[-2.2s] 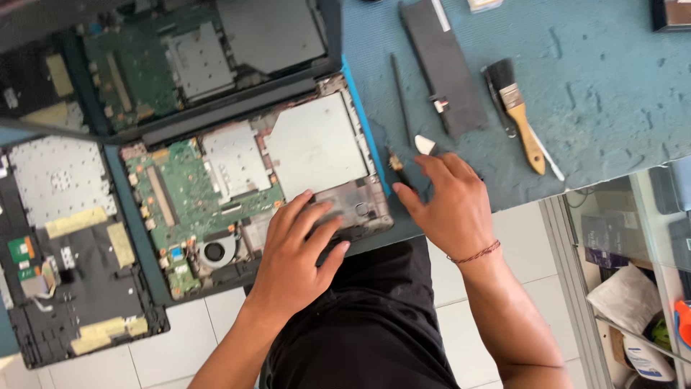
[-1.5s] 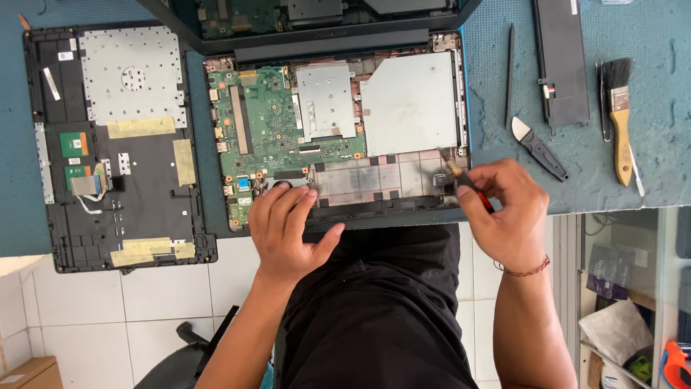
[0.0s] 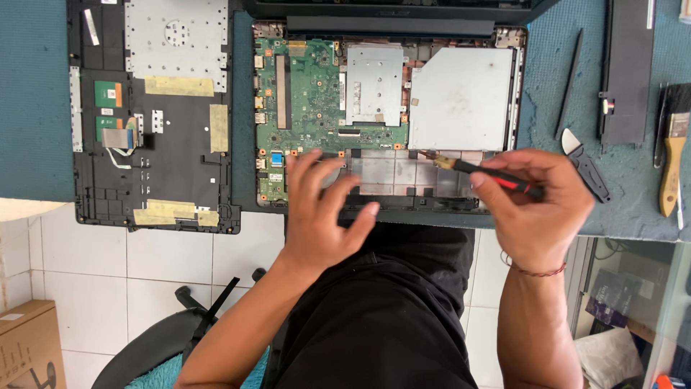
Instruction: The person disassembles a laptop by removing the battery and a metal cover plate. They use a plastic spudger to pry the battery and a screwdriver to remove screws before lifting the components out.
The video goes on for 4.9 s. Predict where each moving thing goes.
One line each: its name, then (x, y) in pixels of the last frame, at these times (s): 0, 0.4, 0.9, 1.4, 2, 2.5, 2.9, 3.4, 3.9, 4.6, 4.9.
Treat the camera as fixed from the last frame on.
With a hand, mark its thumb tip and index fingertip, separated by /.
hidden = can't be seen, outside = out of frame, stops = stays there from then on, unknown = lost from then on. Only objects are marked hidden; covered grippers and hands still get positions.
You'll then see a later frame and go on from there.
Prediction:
black and red screwdriver: (484, 174) (464, 89) (451, 75) (456, 82) (479, 52) (454, 44) (447, 45) (441, 47) (433, 62) stops
left hand: (375, 202)/(359, 181) (433, 180)/(422, 132) (434, 168)/(418, 123) (438, 174)/(422, 127) (437, 169)/(421, 116) (439, 163)/(419, 102) (440, 162)/(419, 101) (437, 162)/(419, 101) stops
right hand: (472, 169)/(501, 156) (449, 85)/(491, 35) (435, 73)/(456, 24) (441, 80)/(463, 31) (473, 39)/(514, 2) (442, 41)/outside (434, 39)/outside (427, 44)/(439, 1) (416, 66)/(437, 53) (439, 61)/(432, 40) (440, 60)/(425, 47)

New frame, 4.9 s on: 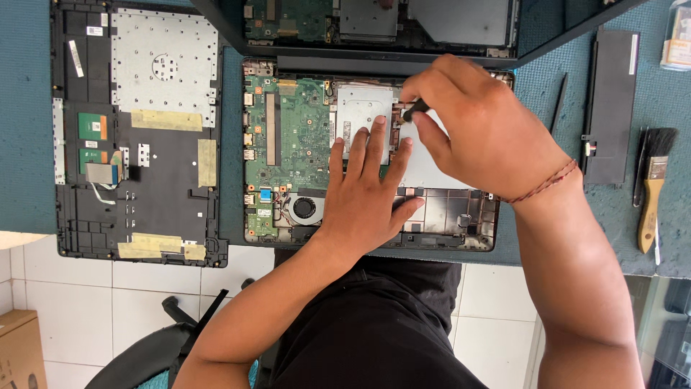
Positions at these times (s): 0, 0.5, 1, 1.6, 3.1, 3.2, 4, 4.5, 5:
black and red screwdriver: (418, 107) (421, 106) (429, 99) (426, 103) (428, 100) (422, 106) (425, 103) (426, 103) (419, 106)
right hand: (427, 110)/(411, 98) (419, 113)/(414, 74) (409, 96)/(432, 88) (417, 104)/(424, 85) (414, 98)/(430, 85) (421, 104)/(419, 87) (406, 106)/(425, 89) (422, 101)/(427, 92) (409, 107)/(421, 92)

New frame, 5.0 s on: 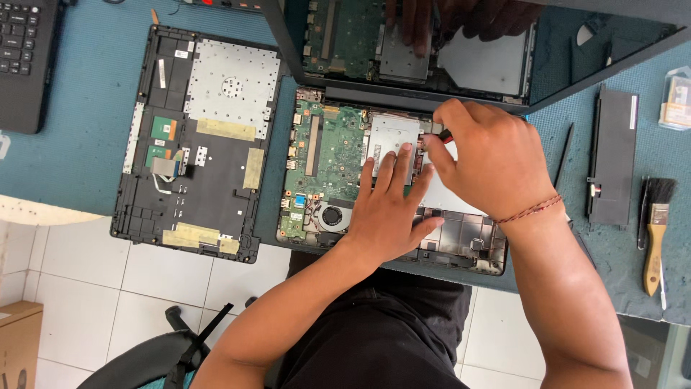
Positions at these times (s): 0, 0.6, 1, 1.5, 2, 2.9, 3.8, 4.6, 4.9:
black and red screwdriver: (444, 136) (456, 138) (462, 138) (504, 149) (535, 218) (550, 263) (594, 266) (588, 250) (632, 266)
left hand: (441, 220)/(428, 166) (441, 220)/(429, 166) (440, 219)/(429, 165) (438, 211)/(427, 165) (433, 216)/(430, 212) (437, 231)/(437, 220) (449, 243)/(440, 207) (462, 258)/(452, 206) (461, 251)/(439, 195)
right hand: (435, 136)/(446, 124) (437, 136)/(449, 123) (440, 131)/(451, 123) (496, 144)/(507, 121) (506, 201)/(517, 181) (477, 233)/(491, 230) (514, 232)/(508, 227) (525, 241)/(535, 242) (516, 216)/(534, 204)

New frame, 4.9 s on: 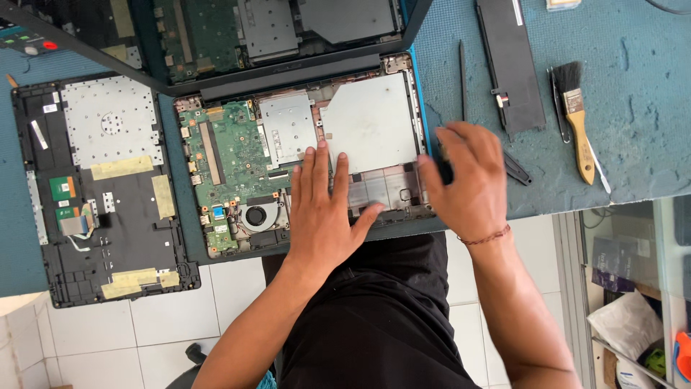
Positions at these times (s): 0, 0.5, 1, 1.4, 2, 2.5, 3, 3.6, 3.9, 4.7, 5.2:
left hand: (384, 206)/(345, 159) (382, 204)/(343, 156) (384, 203)/(343, 157) (316, 134)/(324, 114) (313, 117)/(329, 116) (325, 118)/(334, 112) (326, 141)/(341, 130) (393, 230)/(354, 152) (396, 233)/(365, 152) (409, 216)/(369, 149) (405, 204)/(370, 148)
right hand: (424, 153)/(435, 136) (376, 176)/(371, 142) (376, 176)/(372, 141) (396, 157)/(396, 131) (395, 162)/(394, 134) (395, 166)/(396, 138) (399, 158)/(401, 129) (400, 149)/(418, 104) (407, 148)/(424, 102) (446, 142)/(445, 119) (453, 154)/(461, 129)

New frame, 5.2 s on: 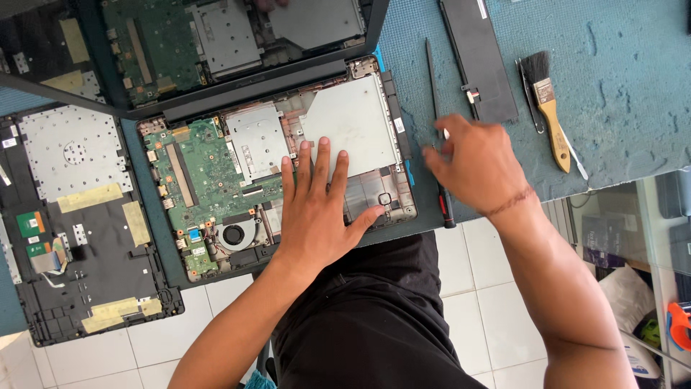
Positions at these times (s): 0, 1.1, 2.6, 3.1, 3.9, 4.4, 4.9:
black and red screwdriver: (444, 199) (444, 199) (444, 199) (444, 199) (444, 199) (477, 189) (536, 157)
silver metal drive plate with black edge: (351, 126) (380, 119) (433, 106) (455, 99) (501, 74) (513, 48) (475, 129)
left hand: (384, 210)/(345, 155) (402, 198)/(370, 139) (415, 155)/(393, 101) (437, 157)/(460, 42) (472, 138)/(496, 9) (489, 109)/outside (412, 166)/(511, 81)
right hand: (431, 154)/(437, 128) (431, 103)/(433, 108) (474, 91)/(482, 99) (484, 84)/(490, 89) (482, 144)/(488, 142) (483, 152)/(490, 160) (541, 127)/(527, 119)

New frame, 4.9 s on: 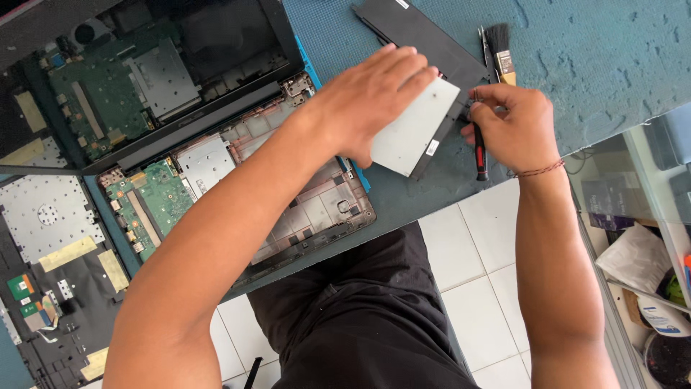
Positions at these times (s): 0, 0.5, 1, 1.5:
black and red screwdriver: (478, 140) (493, 107) (492, 114) (502, 87)
silver metal drive plate with black edge: (410, 124) (415, 139) stops
flat black laptop battery: (426, 41) (424, 44) (424, 41) (425, 25)
black-handled pry knife: (460, 111) (460, 111) (476, 110) (493, 79)
wooden-handled paintbrush: (504, 67) (504, 67) (504, 67) (520, 50)
dark metal tweezers: (487, 56) (487, 56) (487, 56) (508, 43)
left hand: (363, 170)/(433, 72) (359, 145)/(444, 106) (354, 143)/(444, 101) (360, 139)/(447, 98)
right hand: (480, 109)/(467, 104) (482, 103)/(469, 95) (467, 126)/(476, 100) (478, 92)/(493, 69)

